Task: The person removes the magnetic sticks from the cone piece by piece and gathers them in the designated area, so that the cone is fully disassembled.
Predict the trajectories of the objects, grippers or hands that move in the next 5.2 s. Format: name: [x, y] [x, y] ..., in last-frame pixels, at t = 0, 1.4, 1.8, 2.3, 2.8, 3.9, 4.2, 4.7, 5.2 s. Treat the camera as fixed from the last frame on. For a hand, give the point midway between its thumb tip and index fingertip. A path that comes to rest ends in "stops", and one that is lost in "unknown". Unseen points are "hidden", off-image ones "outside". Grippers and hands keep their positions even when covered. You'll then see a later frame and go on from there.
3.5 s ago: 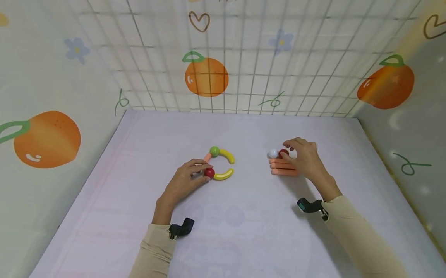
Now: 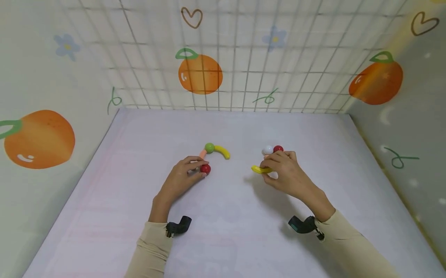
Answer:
yellow curved magnetic stick: [261, 170] [280, 175] [278, 175] [282, 176] stops
red magnetic ball: [206, 169] [206, 169] [207, 171] [212, 172] [216, 173] [256, 158] [271, 151] [288, 144] [290, 148]
pink curved magnetic stick: [202, 156] [202, 156] [204, 157] [205, 162] [206, 164] [209, 167] stops
right hand: [261, 172] [279, 176] [277, 176] [249, 174] [220, 172] [253, 161] [269, 153] [286, 145] [289, 147]

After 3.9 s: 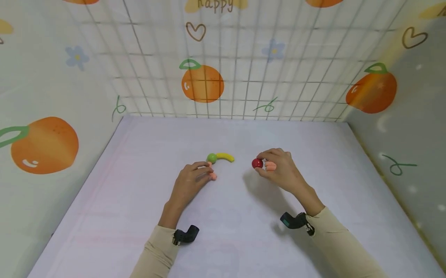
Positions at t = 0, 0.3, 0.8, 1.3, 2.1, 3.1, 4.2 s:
red magnetic ball: [257, 164] [271, 157] [288, 150] [290, 154] [287, 158] stops
pink curved magnetic stick: [211, 172] [211, 171] [212, 172] [212, 172] [211, 172] [221, 176] [222, 175]
green magnetic ball: [212, 158] [212, 158] [212, 158] [212, 158] [212, 158] [213, 165] [214, 168]
yellow curved magnetic stick: [226, 156] [226, 156] [226, 156] [226, 156] [226, 156] [219, 155] [217, 156]
right hand: [254, 166] [269, 158] [286, 151] [288, 153] [287, 153] [230, 177] [223, 176]

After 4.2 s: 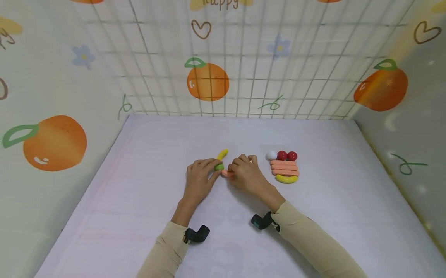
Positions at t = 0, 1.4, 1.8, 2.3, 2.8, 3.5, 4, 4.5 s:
pink curved magnetic stick: [227, 174] [279, 179] [286, 181] [286, 186] [285, 185] [288, 185] stops
green magnetic ball: [219, 167] [220, 167] [219, 167] [220, 167] [221, 168] [230, 188] [235, 181] [238, 183]
yellow curved magnetic stick: [222, 154] [225, 154] [225, 154] [225, 154] [225, 155] [225, 177] stops
right hand: [228, 175] [279, 181] [285, 184] [286, 187] [280, 184] [236, 187] [237, 181] [237, 183]

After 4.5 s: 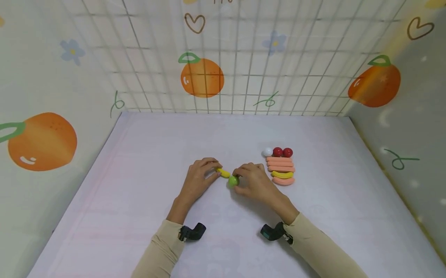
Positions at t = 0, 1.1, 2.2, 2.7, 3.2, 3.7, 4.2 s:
green magnetic ball: [233, 181] [259, 148] stops
yellow curved magnetic stick: [223, 173] [222, 172] [225, 173] [234, 171] [253, 173] [272, 175] [284, 180]
left hand: [220, 171] [219, 171] [221, 173] [227, 171] [246, 172] [265, 172] [275, 176]
right hand: [233, 181] [257, 149] [227, 174] [236, 174] [255, 176] [274, 178] [286, 183]

